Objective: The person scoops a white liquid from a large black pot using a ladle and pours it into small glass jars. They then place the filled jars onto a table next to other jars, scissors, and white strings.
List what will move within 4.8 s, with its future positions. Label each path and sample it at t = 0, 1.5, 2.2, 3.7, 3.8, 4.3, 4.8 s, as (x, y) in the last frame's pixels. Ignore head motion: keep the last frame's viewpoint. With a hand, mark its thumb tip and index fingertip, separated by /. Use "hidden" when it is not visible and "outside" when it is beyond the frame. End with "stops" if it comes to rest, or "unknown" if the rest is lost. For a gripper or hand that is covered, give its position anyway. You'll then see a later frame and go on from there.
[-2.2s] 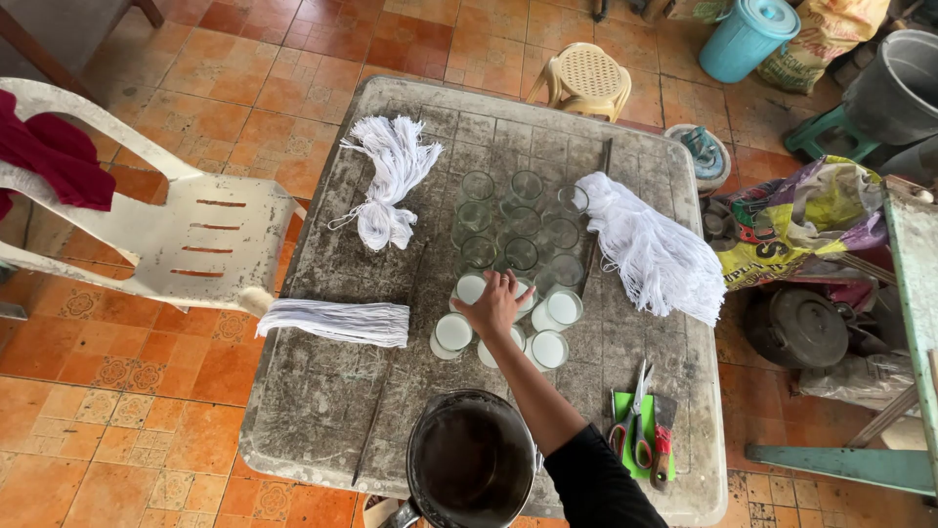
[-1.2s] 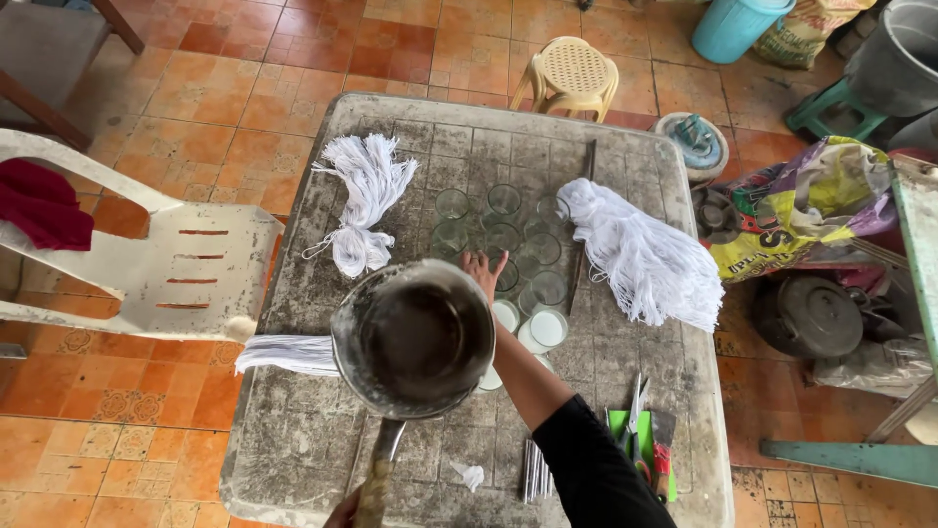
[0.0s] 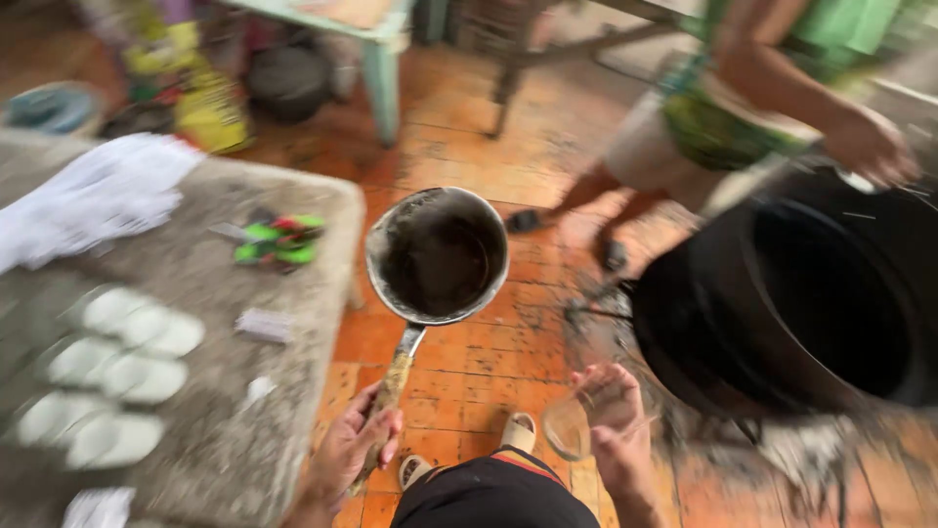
metal saucepan ladle with wooden handle: (437, 257) (874, 277) (788, 293) outside outside outside outside
small clear glass jar: (589, 417) outside outside outside outside outside outside
left hand: (388, 415)/(398, 388) (820, 289)/(809, 286) (761, 316)/(752, 301) outside outside outside outside
right hand: (601, 436)/(608, 369) outside outside outside outside outside outside

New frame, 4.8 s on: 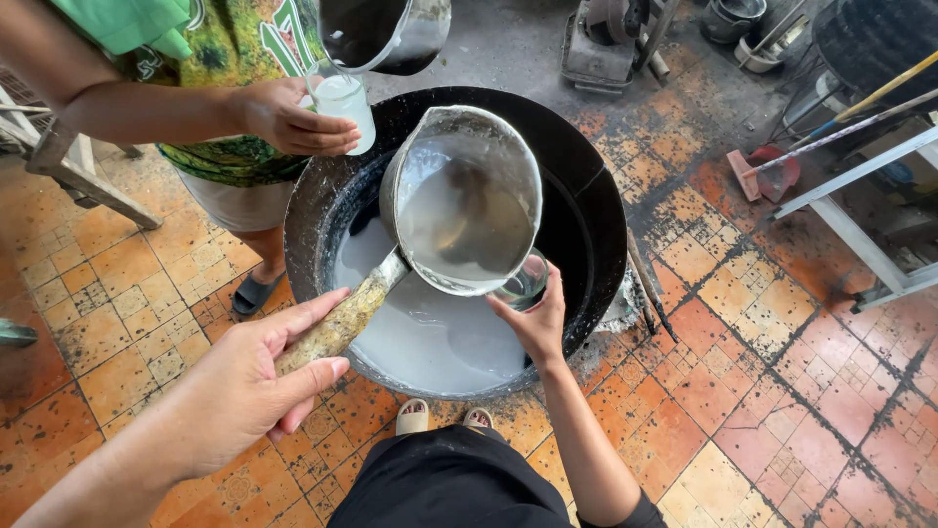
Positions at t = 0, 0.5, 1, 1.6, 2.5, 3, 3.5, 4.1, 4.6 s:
metal saucepan ladle with wooden handle: (462, 202) (469, 191) (475, 188) (485, 187) (486, 190) (487, 191) (475, 195) (442, 306) (473, 236)
small clear glass jar: (520, 280) (517, 278) (520, 280) (523, 282) (524, 284) (524, 286) (536, 294) (555, 335) (555, 318)
left hand: (342, 369)/(348, 286) (349, 368)/(354, 280) (354, 367)/(361, 278) (358, 371)/(367, 278) (359, 377)/(368, 281) (357, 381)/(365, 284) (329, 364)/(356, 301) (391, 388)/(396, 352) (407, 352)/(426, 304)
right hand: (491, 296)/(529, 260) (490, 297)/(532, 256) (494, 299)/(537, 260) (498, 300)/(537, 264) (497, 304)/(535, 264) (498, 307)/(538, 265) (510, 313)/(552, 271) (529, 358)/(574, 314) (527, 341)/(570, 292)

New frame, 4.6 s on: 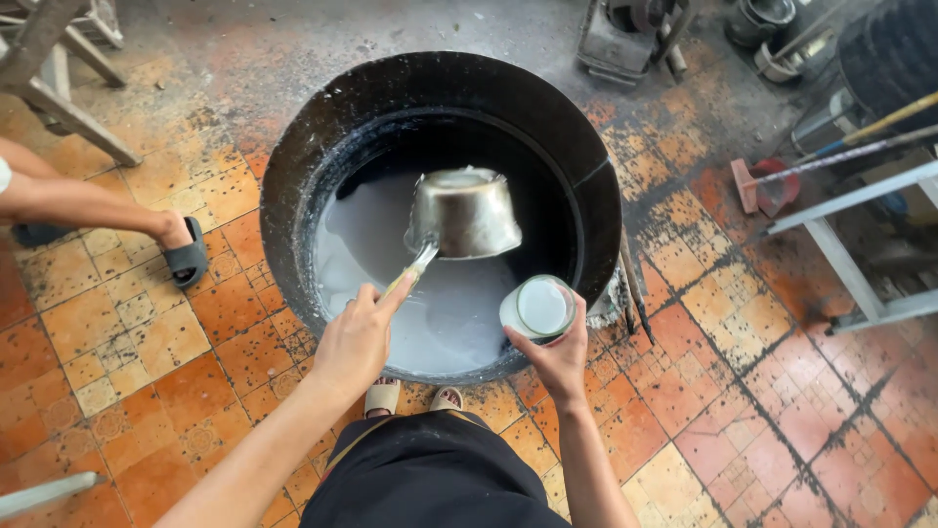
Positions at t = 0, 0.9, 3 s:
metal saucepan ladle with wooden handle: (463, 214) (351, 180) hidden
small clear glass jar: (538, 309) (474, 327) outside
left hand: (380, 327)/(406, 281) (334, 331)/(314, 282) unknown
right hand: (506, 330)/(556, 285) (449, 358)/(493, 296) outside

